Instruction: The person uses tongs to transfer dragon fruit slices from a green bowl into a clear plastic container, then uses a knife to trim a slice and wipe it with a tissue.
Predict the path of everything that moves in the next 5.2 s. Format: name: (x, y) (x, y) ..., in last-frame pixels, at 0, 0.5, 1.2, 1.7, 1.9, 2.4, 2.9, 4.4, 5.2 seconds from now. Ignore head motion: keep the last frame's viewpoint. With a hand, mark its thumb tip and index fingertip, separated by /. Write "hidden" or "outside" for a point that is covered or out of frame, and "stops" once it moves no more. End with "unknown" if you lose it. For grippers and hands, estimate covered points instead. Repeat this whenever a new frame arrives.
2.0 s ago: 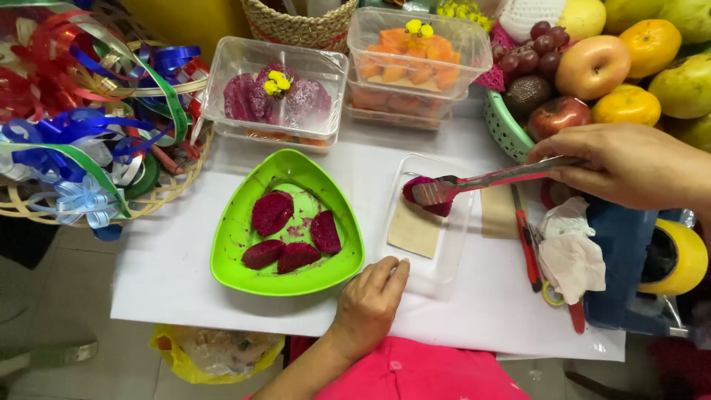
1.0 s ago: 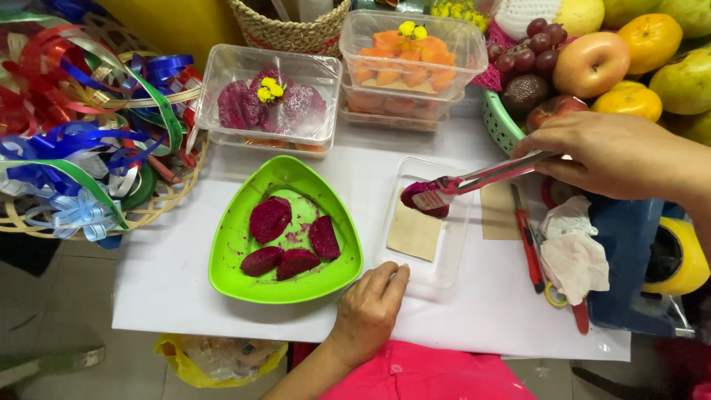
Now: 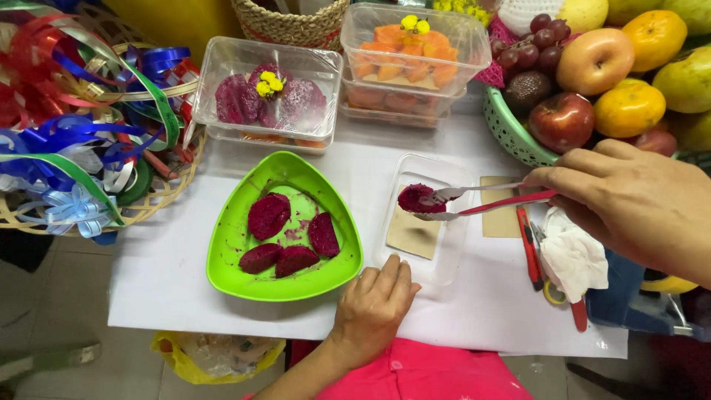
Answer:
metal tongs: (498, 197) (493, 199) (489, 194) (482, 196) (481, 197) (461, 180) (342, 204) (321, 220) (339, 213)
clear plastic container with cardboard liner: (423, 223) (423, 220) (425, 218) (428, 215) (426, 213) (414, 209) stops
dragon fruit slice: (420, 200) (421, 197) (422, 191) (422, 186) (421, 184) (414, 179) stops
dragon fruit slice: (268, 216) (268, 216) (268, 216) (268, 216) (268, 216) (268, 216) (268, 216) (250, 229) (254, 227)
left hand: (418, 282)/(403, 265) (428, 282)/(414, 266) (424, 268)/(415, 271) (411, 266)/(418, 264) (428, 264)/(416, 268) (432, 278)/(442, 269) (162, 294)/(127, 264) (188, 280)/(182, 238) (189, 279)/(184, 237)
right hand: (552, 201)/(526, 180) (544, 211)/(526, 191) (541, 208)/(526, 181) (524, 212)/(512, 187) (528, 215)/(516, 189) (529, 204)/(510, 169) (391, 225)/(386, 200) (365, 218)/(356, 207) (379, 221)/(380, 217)

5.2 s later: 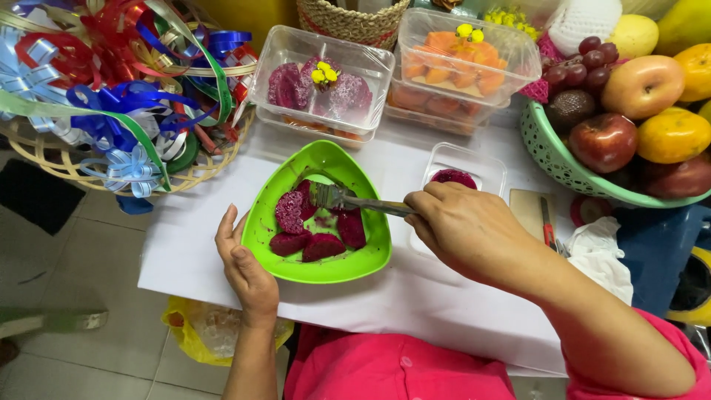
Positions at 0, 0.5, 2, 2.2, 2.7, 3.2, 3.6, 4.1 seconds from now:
metal tongs: (378, 206) (376, 204) (508, 227) (526, 249) (505, 269) (528, 273) (519, 220) (503, 201)
dragon fruit slice: (290, 211) (290, 211) (422, 188) (447, 202) (443, 218) (428, 223) (428, 223) (433, 227)
left hand: (226, 252)/(224, 213) (224, 250)/(223, 213) (259, 287)/(210, 249) (345, 325)/(324, 291) (435, 309)/(433, 290) (433, 302)/(432, 283) stops
right hand: (416, 217)/(416, 214) (410, 213)/(407, 206) (564, 267)/(550, 241) (579, 293)/(566, 269) (545, 313)/(539, 289) (573, 319)/(576, 288) (577, 244)/(559, 223) (553, 214)/(525, 198)

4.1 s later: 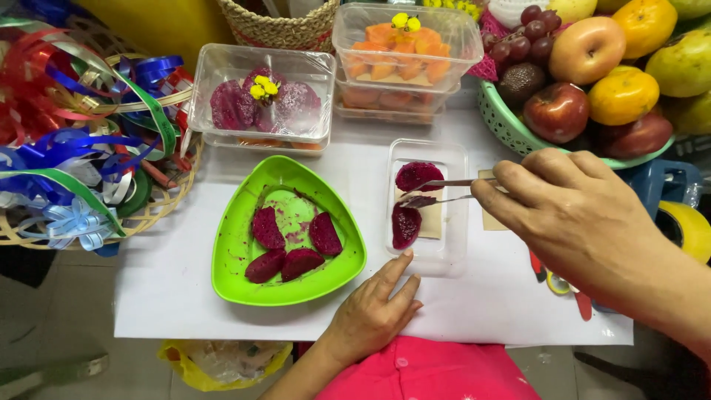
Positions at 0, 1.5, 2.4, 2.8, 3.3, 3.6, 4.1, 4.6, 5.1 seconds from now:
metal tongs: (464, 191) (487, 180) (364, 192) (354, 210) (324, 212) (329, 216) (326, 223) (323, 223) (447, 202)
dragon fruit slice: (267, 228) (267, 228) (267, 228) (267, 228) (256, 229) (257, 229) (256, 233) (259, 230) (364, 181)
left hand: (420, 300)/(413, 280) (418, 298)/(413, 280) (198, 317)/(140, 308) (188, 305)/(166, 270) (213, 285)/(204, 252) (215, 283)/(203, 250) (215, 283)/(205, 250) (214, 283)/(204, 250) (217, 284)/(210, 253)
right hand: (515, 197)/(485, 185) (548, 189)/(536, 149) (420, 199)/(406, 176) (388, 217)/(386, 203) (360, 206)/(375, 210) (365, 216)/(377, 217) (363, 221)/(373, 225) (364, 222)/(360, 218) (507, 222)/(492, 211)

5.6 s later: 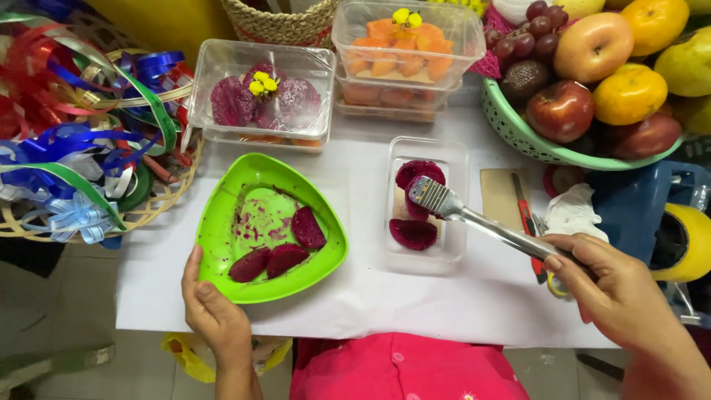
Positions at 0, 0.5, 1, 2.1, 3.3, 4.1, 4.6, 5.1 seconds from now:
metal tongs: (497, 230) (490, 241) (490, 245) (502, 206) (490, 203) (495, 210) (518, 188) (515, 185)
green triangular bowl: (270, 233) (256, 231) stops
left hand: (197, 284)/(194, 252) (270, 326)/(236, 302) (398, 285)/(396, 254) (400, 284)/(397, 256) (400, 281)/(396, 254) (401, 282)/(397, 253) (397, 267)/(386, 243) (394, 256)/(386, 251)
right hand: (555, 263)/(539, 247) (534, 270)/(526, 250) (530, 285)/(524, 263) (555, 235)/(553, 206) (544, 221)/(535, 195) (550, 237)/(543, 204) (590, 218)/(581, 191) (577, 218)/(568, 193)

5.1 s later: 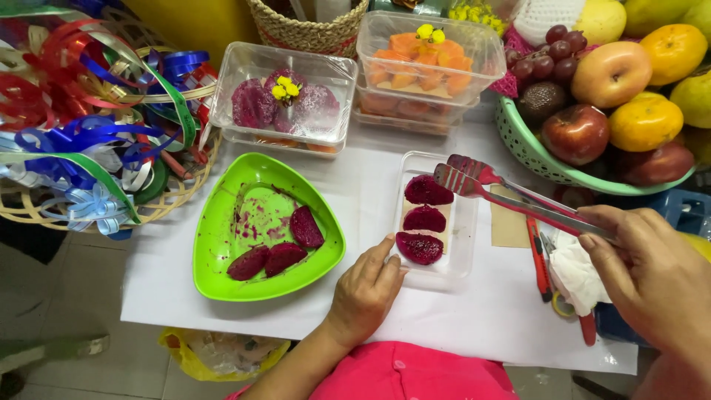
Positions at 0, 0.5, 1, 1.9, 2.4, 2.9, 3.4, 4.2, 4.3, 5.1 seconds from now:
metal tongs: (528, 202) (525, 193) (459, 214) (405, 225) (378, 223) (324, 216) (326, 198) (341, 236) (345, 228) (362, 244)
left hand: (404, 265)/(396, 259) (407, 264)/(399, 250) (397, 304)/(395, 289) (153, 277)/(185, 228) (165, 274)/(195, 217) (172, 274)/(194, 217) (172, 275)/(196, 219) stops
right hand: (589, 238)/(581, 213) (590, 235)/(585, 206) (518, 242)/(508, 219) (457, 245)/(448, 221) (429, 239)/(416, 213) (353, 215)/(352, 201) (368, 194)/(389, 188) (367, 252)/(406, 241) (385, 231)/(423, 225) (390, 247)/(423, 245)

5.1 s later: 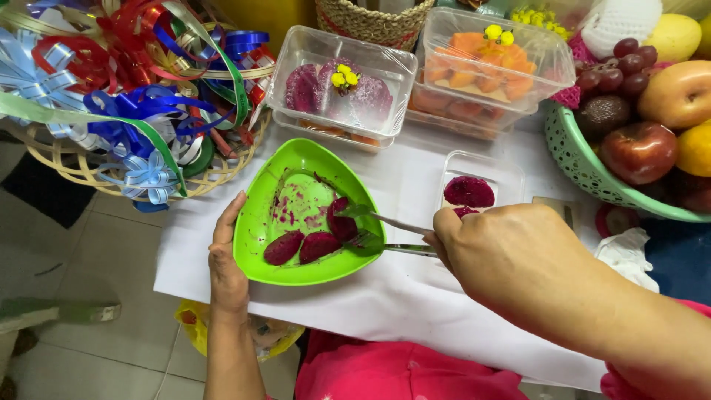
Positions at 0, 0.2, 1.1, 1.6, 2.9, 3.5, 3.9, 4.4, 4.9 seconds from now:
metal tongs: (405, 237) (391, 218) (383, 232) (361, 212) (457, 210) (528, 246) (523, 249) (550, 271) (565, 231)
dragon fruit slice: (341, 219) (332, 205) (321, 198) (292, 198) (375, 169) (482, 180) (482, 185) stops
left hand: (214, 249)/(241, 196) (212, 248)/(240, 196) (215, 248)/(242, 196) (205, 246)/(243, 192) (213, 245)/(242, 193) (230, 269)/(213, 221) (254, 265)/(238, 215) (254, 263)/(240, 215) (250, 271)/(235, 217)
right hand: (435, 243)/(469, 244) (452, 226)/(455, 235) (425, 248)/(446, 267) (393, 232)/(399, 221) (507, 240)/(497, 224) (561, 287)/(557, 276) (553, 297)/(555, 282) (592, 314)/(584, 299) (605, 280)/(608, 261)

